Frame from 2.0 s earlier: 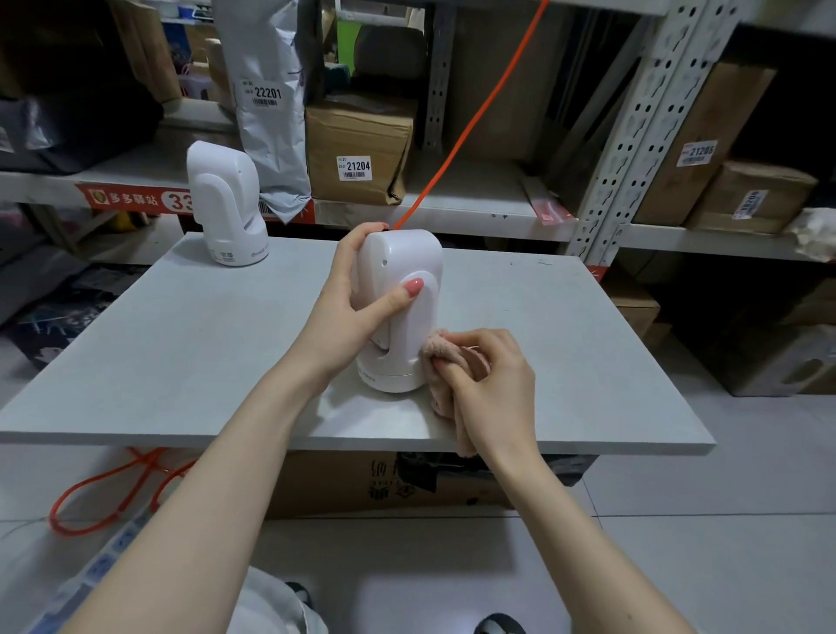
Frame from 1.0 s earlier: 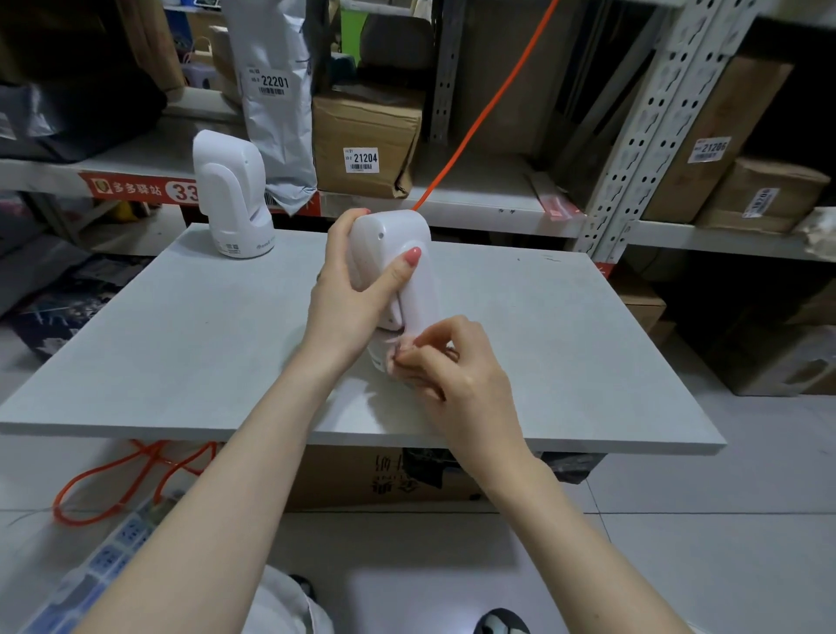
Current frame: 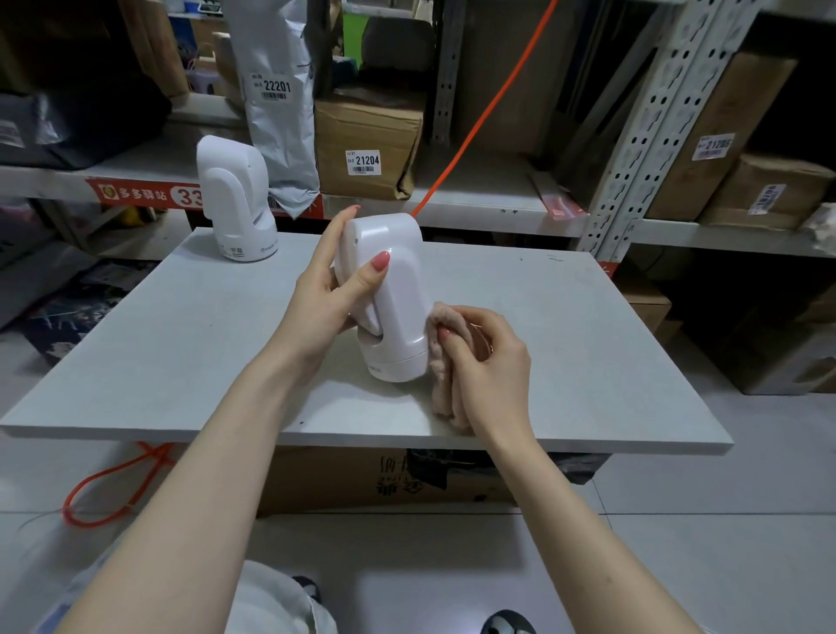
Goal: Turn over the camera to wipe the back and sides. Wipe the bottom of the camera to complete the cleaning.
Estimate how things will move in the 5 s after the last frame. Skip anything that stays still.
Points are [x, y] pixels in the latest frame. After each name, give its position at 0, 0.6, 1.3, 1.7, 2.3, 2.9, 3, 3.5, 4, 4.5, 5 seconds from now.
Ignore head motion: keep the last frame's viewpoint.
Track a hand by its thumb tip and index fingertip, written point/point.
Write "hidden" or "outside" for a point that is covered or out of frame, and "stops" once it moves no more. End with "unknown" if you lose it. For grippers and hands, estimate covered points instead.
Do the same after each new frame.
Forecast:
white security camera with black face: [389, 298] [388, 293] [369, 290] [389, 299] [375, 298] [395, 299] [388, 298] [391, 289] [388, 286] [402, 289] [462, 325]
pinkish-beige cleaning cloth: [448, 363] [440, 361] [439, 361] [446, 364] [417, 370] [432, 344] [418, 347] [439, 333] [456, 348] [468, 366] [521, 330]
left hand: [384, 254]/[360, 204] [390, 241]/[363, 218] [348, 234]/[333, 213] [369, 240]/[361, 196] [399, 307]/[353, 223] [424, 298]/[356, 213] [420, 293]/[349, 215] [414, 269]/[337, 213] [403, 252]/[340, 216] [411, 263]/[338, 205] [473, 315]/[458, 227]
right hand: [446, 331]/[440, 312] [440, 343]/[434, 329] [437, 329]/[433, 309] [442, 327]/[437, 311] [413, 339]/[409, 325] [425, 331]/[419, 316] [407, 336]/[403, 321] [436, 330]/[425, 312] [456, 326]/[449, 303] [469, 327]/[466, 308] [529, 284]/[530, 263]

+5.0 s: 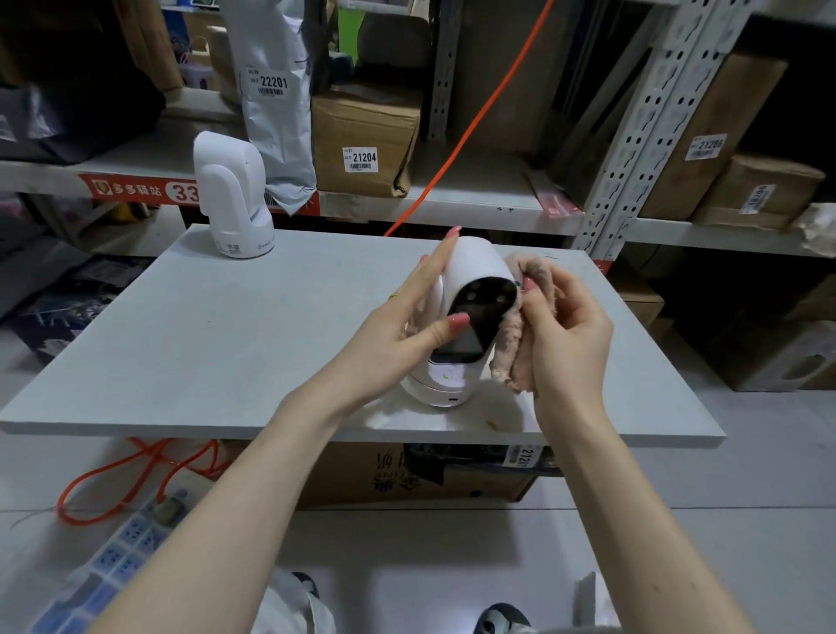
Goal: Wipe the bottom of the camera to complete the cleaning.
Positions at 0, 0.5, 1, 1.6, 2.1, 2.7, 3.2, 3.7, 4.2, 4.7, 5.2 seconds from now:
white security camera with black face: [460, 322] [419, 307] [409, 306] [408, 312] [398, 308] [405, 305] [389, 291] [382, 288] [369, 286] stops
pinkish-beige cleaning cloth: [517, 327] [464, 360] [448, 331] [451, 320] [442, 315] [457, 365] [443, 361] [439, 362] [407, 344] [416, 346] [438, 364]
left hand: [471, 311]/[456, 224] [429, 270]/[411, 221] [419, 258]/[406, 227] [418, 271]/[414, 233] [398, 266]/[395, 228] [393, 248]/[396, 200] [407, 273]/[374, 214] [393, 262]/[358, 212] [378, 253]/[340, 212] [364, 253]/[327, 217] [367, 259]/[338, 215]
right hand: [526, 281]/[527, 260] [466, 331]/[462, 318] [445, 316]/[447, 298] [452, 298]/[451, 278] [435, 303]/[434, 283] [452, 326]/[446, 314] [439, 322]/[433, 309] [432, 336]/[423, 319] [403, 350]/[396, 339] [415, 332]/[404, 315] [438, 333]/[428, 314]

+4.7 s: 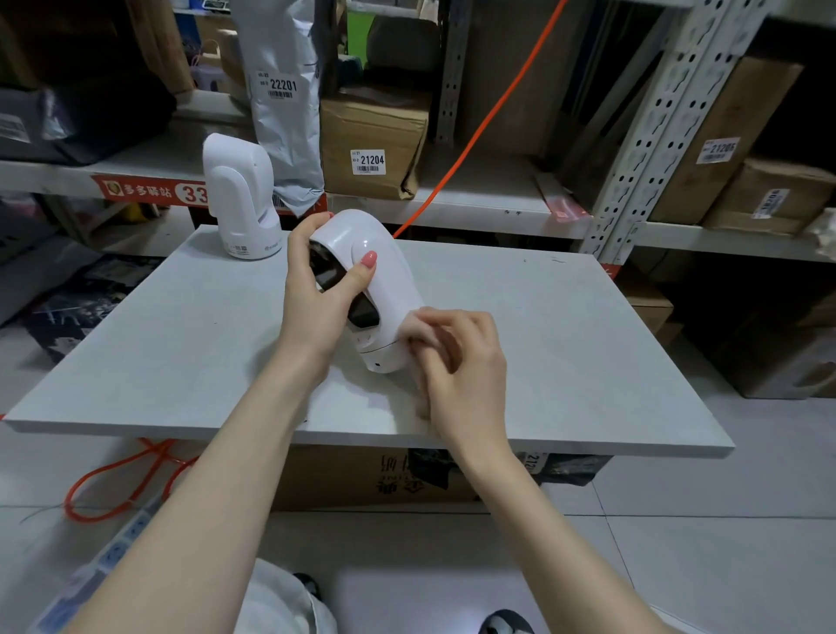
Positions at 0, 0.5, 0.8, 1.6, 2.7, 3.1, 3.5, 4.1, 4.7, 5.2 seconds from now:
white security camera with black face: [371, 292] [373, 293] [370, 303] [354, 307] [378, 306] [375, 300] [373, 306] [381, 307] [380, 294] [382, 302]
pinkish-beige cleaning cloth: [422, 350] [444, 369] [432, 368] [409, 373] [437, 370] [393, 356] [441, 373] [432, 353] [447, 332] [441, 324]
left hand: [371, 256]/[334, 219] [374, 263]/[345, 217] [409, 265]/[326, 201] [388, 294]/[346, 213] [401, 288]/[352, 214] [395, 279]/[336, 216] [378, 270]/[319, 227] [398, 291]/[334, 219] [375, 249]/[303, 232] [366, 262]/[334, 273]
right hand: [422, 336]/[411, 319] [445, 336]/[435, 318] [432, 334]/[419, 316] [405, 346]/[393, 327] [433, 334]/[424, 315] [390, 363]/[381, 350] [444, 331]/[442, 316] [434, 347]/[421, 326] [449, 322]/[446, 290] [445, 314]/[431, 289]

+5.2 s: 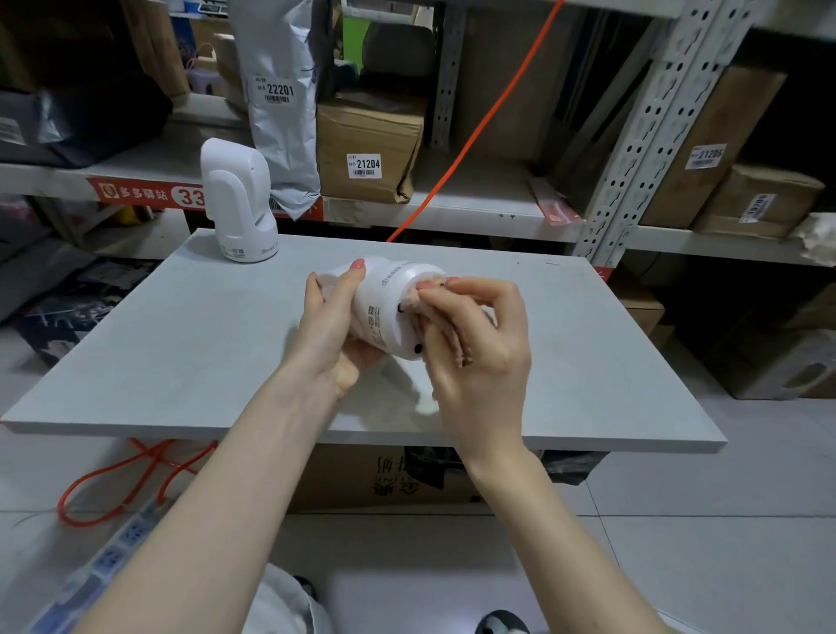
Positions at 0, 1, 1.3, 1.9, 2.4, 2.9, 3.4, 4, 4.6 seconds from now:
white security camera with black face: [379, 303] [373, 300] [396, 302] [387, 298] [380, 293] [370, 291] [347, 275] [398, 283] [428, 276]
pinkish-beige cleaning cloth: [436, 324] [434, 330] [480, 323] [462, 353] [455, 352] [422, 344] [411, 409] [441, 406] [441, 406]
left hand: [363, 264]/[331, 275] [355, 265]/[311, 267] [374, 266]/[331, 264] [368, 262]/[326, 268] [357, 261]/[324, 269] [353, 260]/[305, 265] [363, 243]/[247, 231] [411, 261]/[320, 226] [389, 263]/[394, 248]
right hand: [440, 315]/[427, 290] [436, 326]/[423, 322] [474, 295]/[473, 278] [464, 315]/[461, 293] [458, 318]/[453, 297] [413, 319]/[408, 296] [423, 404]/[394, 395] [421, 273]/[433, 245] [436, 229]/[434, 233]

